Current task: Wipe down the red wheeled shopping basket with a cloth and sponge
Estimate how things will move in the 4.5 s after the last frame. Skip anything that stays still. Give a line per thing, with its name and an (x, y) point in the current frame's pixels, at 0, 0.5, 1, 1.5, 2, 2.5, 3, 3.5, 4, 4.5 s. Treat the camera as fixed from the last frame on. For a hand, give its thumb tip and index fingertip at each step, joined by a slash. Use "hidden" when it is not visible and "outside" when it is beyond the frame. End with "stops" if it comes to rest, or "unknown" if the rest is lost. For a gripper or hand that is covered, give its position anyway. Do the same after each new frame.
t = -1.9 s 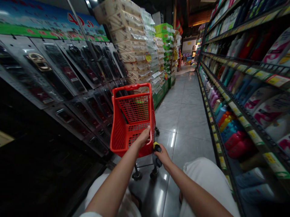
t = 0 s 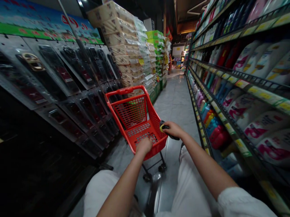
red wheeled shopping basket: (138, 125) (138, 121) (139, 121) (138, 120) (138, 120) (137, 121) (136, 121) (137, 119) (136, 121) (134, 120)
gray cloth and yellow sponge: (164, 128) (163, 142) (165, 144) (166, 137) (164, 140) (165, 133) (163, 132) (169, 128) (165, 133) (167, 132)
left hand: (151, 138)/(150, 142) (149, 135)/(147, 142) (149, 135)/(146, 141) (149, 134)/(147, 140) (150, 132)/(148, 138) (150, 133)/(148, 137) (151, 134)/(149, 138) (151, 134)/(148, 138) (142, 130)/(138, 135) (147, 130)/(143, 134)
right hand: (163, 130)/(161, 128) (162, 142)/(163, 137) (165, 144)/(163, 137) (167, 141)/(165, 135) (161, 142)/(163, 136) (162, 134)/(163, 127) (163, 133)/(161, 130) (167, 130)/(165, 127) (163, 134)/(161, 131) (166, 133)/(164, 130)

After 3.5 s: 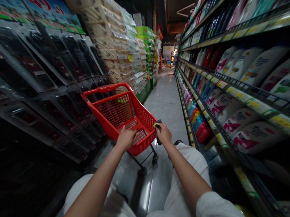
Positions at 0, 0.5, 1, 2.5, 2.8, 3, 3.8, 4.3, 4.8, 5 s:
gray cloth and yellow sponge: (158, 127) (154, 132) (156, 131) hidden (160, 129) (159, 132) (154, 146) (154, 142) (155, 141) (154, 134)
left hand: (139, 134)/(137, 138) (130, 130)/(126, 136) (136, 130)/(132, 135) (137, 133)/(133, 135) (137, 133)/(134, 136) (137, 133)/(134, 135) (138, 132)/(134, 134) (139, 131)/(135, 133) stops

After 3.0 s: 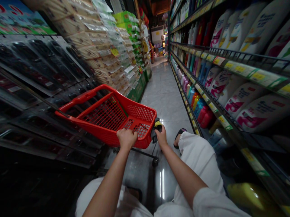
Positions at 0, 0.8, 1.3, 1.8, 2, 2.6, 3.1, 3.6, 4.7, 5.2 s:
red wheeled shopping basket: (116, 119) (116, 119) (116, 119) (115, 120) (115, 120) (114, 120) (114, 120) (114, 121) (113, 123) (110, 126)
gray cloth and yellow sponge: (157, 127) (155, 141) (155, 137) (155, 136) (153, 130) (149, 141) (156, 121) (157, 133) hidden (155, 133)
left hand: (134, 132)/(132, 134) (135, 131)/(132, 134) (136, 130)/(132, 132) (137, 129)/(133, 131) (137, 128)/(134, 130) (138, 128)/(134, 130) (137, 130)/(134, 133) (138, 129)/(136, 132) (139, 128)/(137, 124) (131, 129)/(127, 132)
right hand: (156, 131)/(157, 124) (154, 141)/(155, 135) (153, 140)/(154, 132) (153, 137)/(155, 130) (151, 136)/(154, 127) (148, 146)/(149, 135) (155, 123)/(156, 118) (156, 132)/(157, 128) unknown

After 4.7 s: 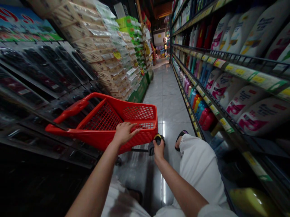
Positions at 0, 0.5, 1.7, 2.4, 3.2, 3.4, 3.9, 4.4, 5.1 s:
red wheeled shopping basket: (114, 124) (111, 127) (108, 137) (108, 138) (105, 139) stops
gray cloth and yellow sponge: hidden (156, 134) (162, 126) (160, 121) (147, 126) (151, 126) (135, 129) (155, 120) (158, 123)
left hand: (139, 129)/(137, 125) (132, 130)/(128, 133) (141, 128)/(136, 133) (141, 129)/(140, 133) (139, 126)/(139, 132) (138, 125)/(137, 132) unknown

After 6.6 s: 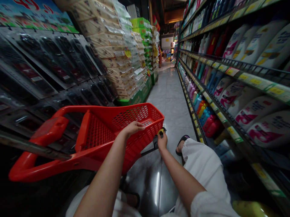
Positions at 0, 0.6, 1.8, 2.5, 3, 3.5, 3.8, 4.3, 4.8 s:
gray cloth and yellow sponge: (160, 134) (160, 130) (159, 121) (150, 137) (160, 126) (159, 124) (153, 142) (150, 141) (149, 136)
left hand: (147, 129)/(144, 131) (148, 126)/(144, 129) (139, 130)/(137, 135) (140, 127)/(137, 134) (140, 128)/(137, 134) stops
right hand: (160, 132)/(161, 128) (159, 130)/(159, 126) (158, 122)/(159, 118) (152, 140)/(150, 132) (158, 127)/(160, 122) (157, 126)/(159, 121) (151, 139)/(150, 135) (150, 140)/(152, 133) (148, 139)/(151, 130)

